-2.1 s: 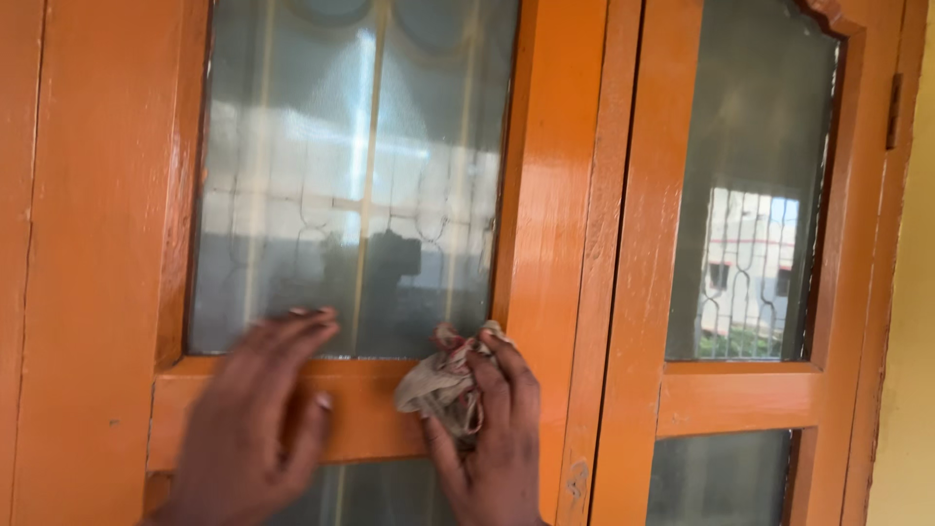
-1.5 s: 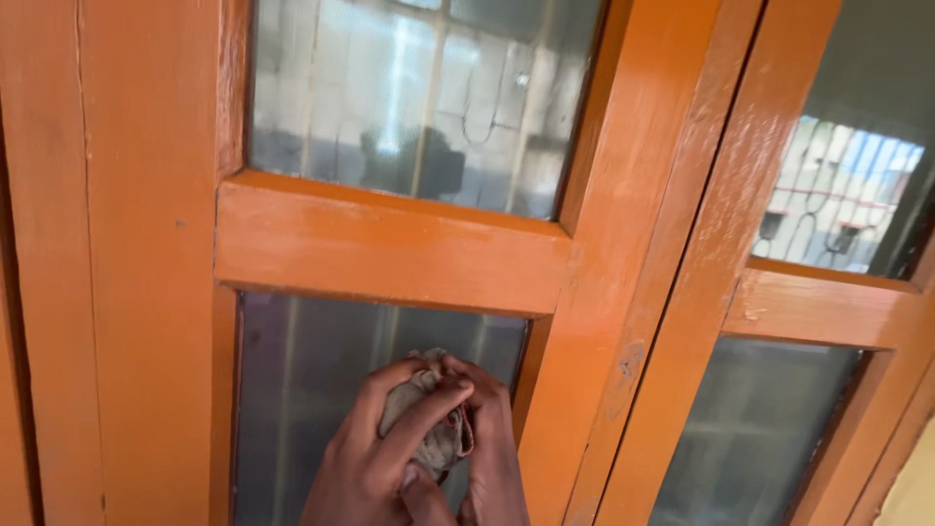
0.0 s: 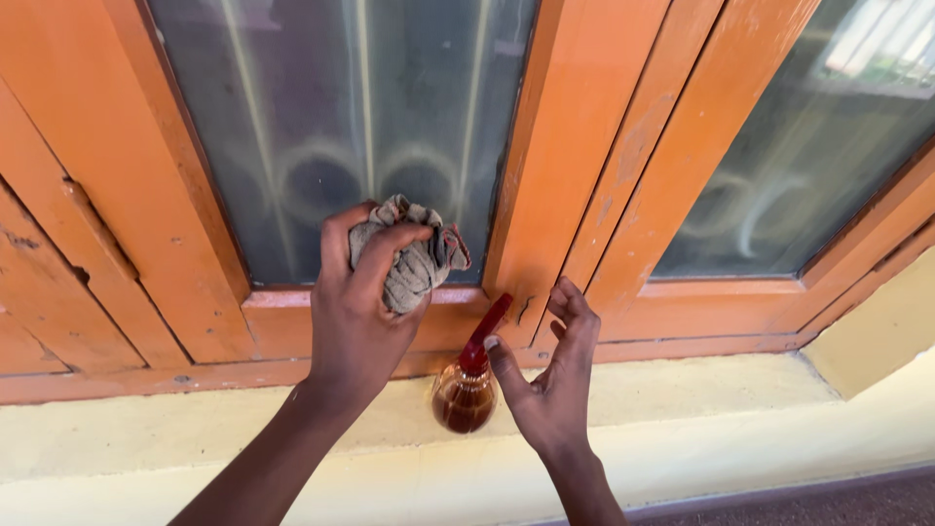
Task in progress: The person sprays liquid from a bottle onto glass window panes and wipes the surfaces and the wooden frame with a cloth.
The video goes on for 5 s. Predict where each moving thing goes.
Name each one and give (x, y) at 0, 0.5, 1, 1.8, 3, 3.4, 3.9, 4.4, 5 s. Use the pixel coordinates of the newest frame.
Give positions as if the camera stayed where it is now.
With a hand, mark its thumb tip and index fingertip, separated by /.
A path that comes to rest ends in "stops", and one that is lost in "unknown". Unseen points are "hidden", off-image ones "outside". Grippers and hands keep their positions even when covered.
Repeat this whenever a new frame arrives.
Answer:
grey-brown cleaning cloth: (406, 254) (408, 262) (390, 276) (355, 249) outside outside outside (258, 65) outside
amber spray bottle with red nozzle: (466, 381) (466, 381) (465, 374) (477, 383) (621, 49) (638, 72) (599, 207) (560, 269) (508, 214)
left hand: (429, 280)/(419, 228) (428, 288)/(422, 239) (409, 304)/(403, 254) (378, 282)/(368, 225) outside outside (354, 67)/outside (324, 134)/outside (165, 72)/outside
right hand: (492, 342)/(565, 279) (458, 363)/(547, 305) (440, 353)/(507, 312) (476, 347)/(509, 304) (577, 20)/outside (590, 67)/(626, 15) (571, 222)/(587, 189) (588, 247)/(558, 243) (486, 223)/(496, 194)

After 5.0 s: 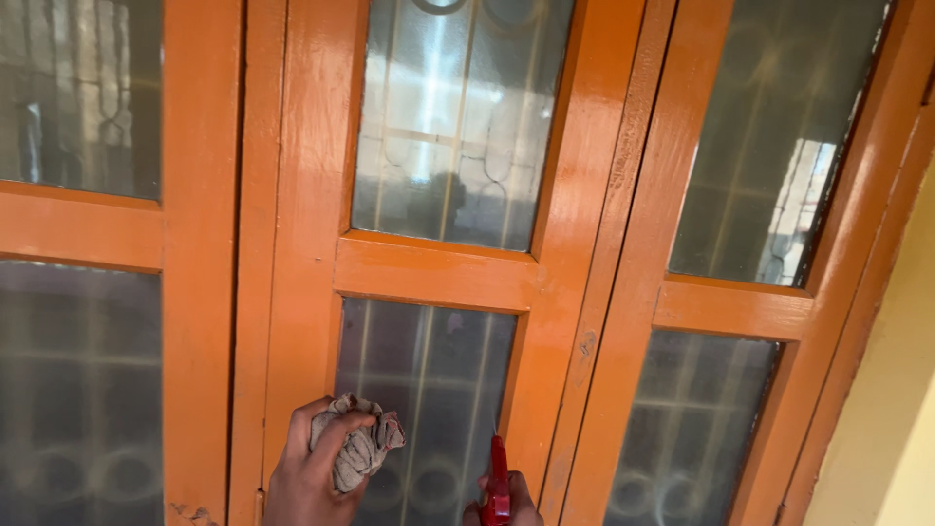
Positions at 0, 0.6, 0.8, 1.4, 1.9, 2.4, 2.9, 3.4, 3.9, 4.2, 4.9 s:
grey-brown cleaning cloth: (358, 440) (308, 440) (293, 443) (278, 467) (289, 480) (312, 492) (326, 512) (342, 517) outside outside outside
amber spray bottle with red nozzle: (495, 497) (433, 485) (410, 488) (386, 524) outside outside outside outside outside outside outside
left hand: (372, 464)/(372, 414) (326, 464)/(322, 411) (309, 468)/(307, 415) (299, 490)/(295, 436) (304, 503)/(302, 449) (324, 518)/(323, 465) outside/(337, 485) outside/(352, 491) outside/(345, 508) outside/(313, 510) outside
right hand: (482, 502)/(488, 481) (415, 495)/(427, 468) (398, 501)/(409, 468) outside/(383, 507) outside outside outside outside outside outside outside

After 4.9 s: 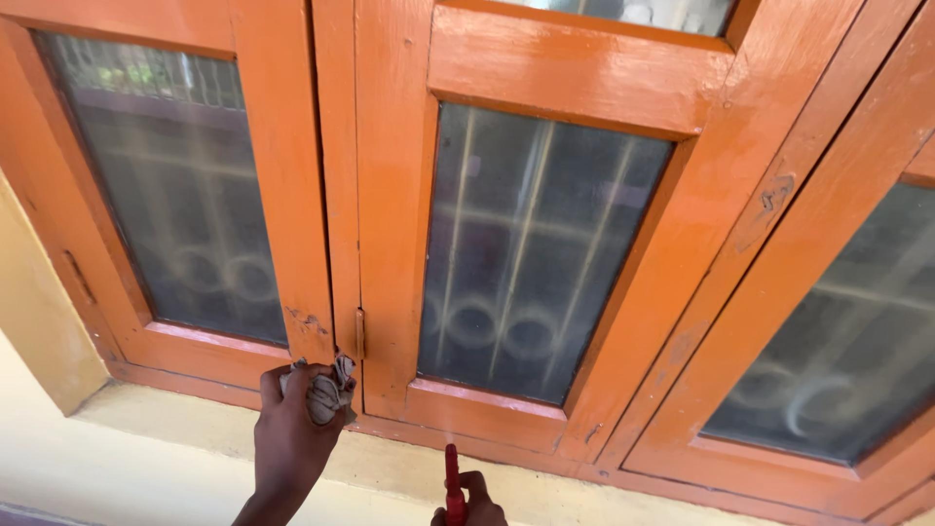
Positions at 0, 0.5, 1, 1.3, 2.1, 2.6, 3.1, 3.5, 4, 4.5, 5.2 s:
grey-brown cleaning cloth: (324, 392) (401, 395) (409, 401) (395, 411) (330, 405) (328, 399) (387, 405) (425, 408) (452, 411) (459, 398) (487, 400)
amber spray bottle with red nozzle: (454, 498) (528, 520) outside outside outside outside outside outside outside outside (584, 490)
left hand: (350, 410)/(322, 370) (413, 414)/(400, 376) (422, 420)/(410, 380) (411, 431)/(396, 392) (346, 424)/(330, 386) (347, 419)/(327, 381) (398, 425)/(386, 386) (435, 427)/(427, 389) (460, 434)/(453, 392) (473, 421)/(463, 379) (496, 422)/(494, 378)
right hand: (447, 510)/(457, 485) (516, 523)/(529, 504) outside outside outside/(412, 514) outside/(412, 501) outside outside outside (562, 505)/(591, 480) (579, 463)/(607, 444)

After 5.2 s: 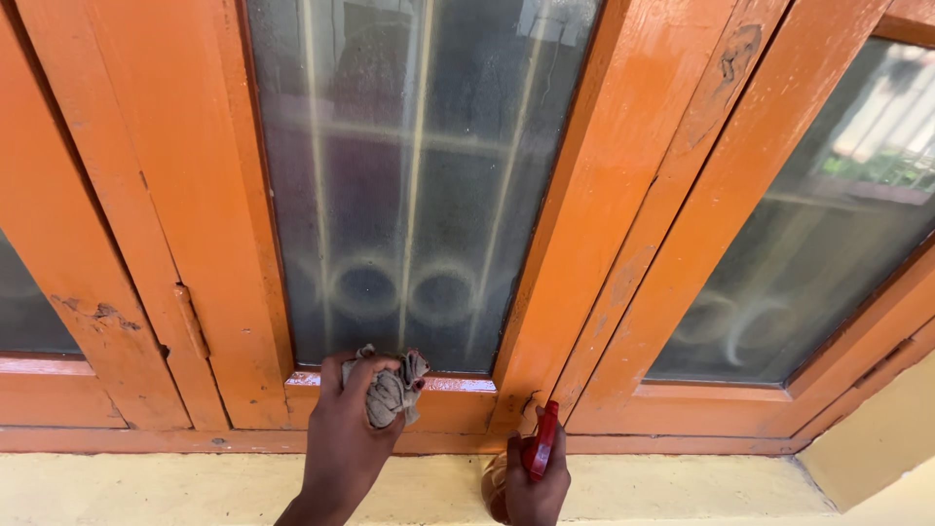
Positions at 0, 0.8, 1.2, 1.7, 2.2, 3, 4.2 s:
grey-brown cleaning cloth: (387, 387) (401, 387) (408, 377) (417, 236) outside outside (250, 107)
left hand: (403, 414)/(393, 358) (416, 416)/(407, 357) (425, 400)/(414, 341) (448, 267)/(429, 188) (382, 25)/outside outside (259, 129)/(250, 81)
right hand: (513, 438)/(542, 410) (494, 432)/(551, 405) (501, 455)/(563, 419) (455, 267)/(464, 223) (365, 38)/outside outside outside

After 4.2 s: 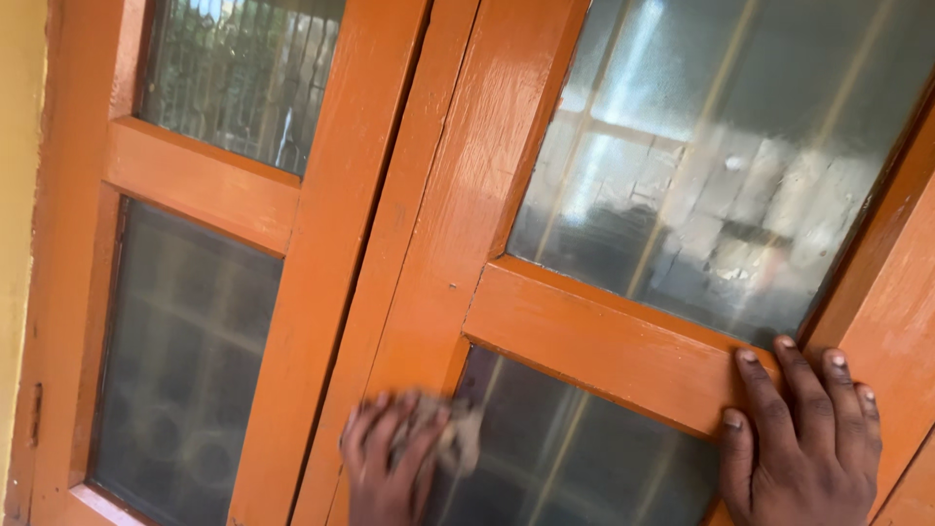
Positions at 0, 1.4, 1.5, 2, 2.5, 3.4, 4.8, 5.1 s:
grey-brown cleaning cloth: (434, 431) (439, 432) (440, 430) (433, 451) (427, 481) (433, 433) outside (527, 515)
left hand: (432, 444)/(442, 418) (439, 451)/(458, 430) (440, 454)/(460, 429) (433, 476)/(453, 452) (433, 495)/(448, 479) (431, 460)/(448, 441) outside outside/(557, 513)
right hand: (737, 405)/(753, 359) (726, 408)/(740, 353) (716, 407)/(740, 351) (672, 484)/(712, 433) outside/(693, 485) outside/(710, 493) stops

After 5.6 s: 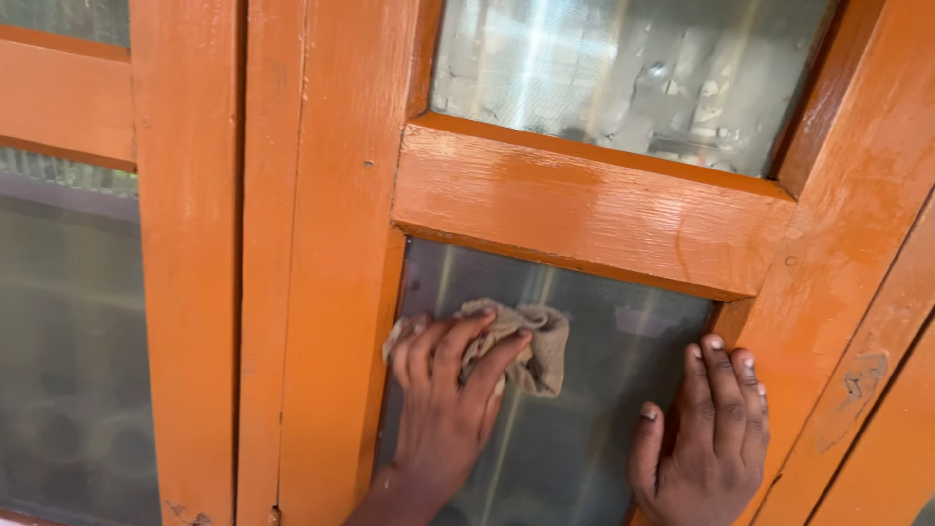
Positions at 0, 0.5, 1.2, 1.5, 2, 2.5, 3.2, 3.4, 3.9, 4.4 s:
grey-brown cleaning cloth: (497, 348) (577, 318) (634, 339) (537, 308) (614, 322) (501, 299) (639, 327) (523, 307) (648, 330) (599, 398)
left hand: (498, 377)/(527, 338) (569, 347)/(606, 322) (620, 364)/(665, 338) (534, 337)/(567, 309) (599, 346)/(635, 321) (497, 334)/(527, 288) (621, 345)/(658, 306) (540, 344)/(558, 286) (653, 360)/(683, 312) (629, 427)/(641, 388)
right hand: (659, 400)/(696, 351) (661, 402)/(696, 352) (655, 407)/(699, 358) (653, 407)/(688, 360) (655, 406)/(693, 360) (653, 405)/(688, 360) (655, 408)/(688, 367) (658, 406)/(686, 360) (659, 408)/(690, 367) (696, 410)/(696, 393)

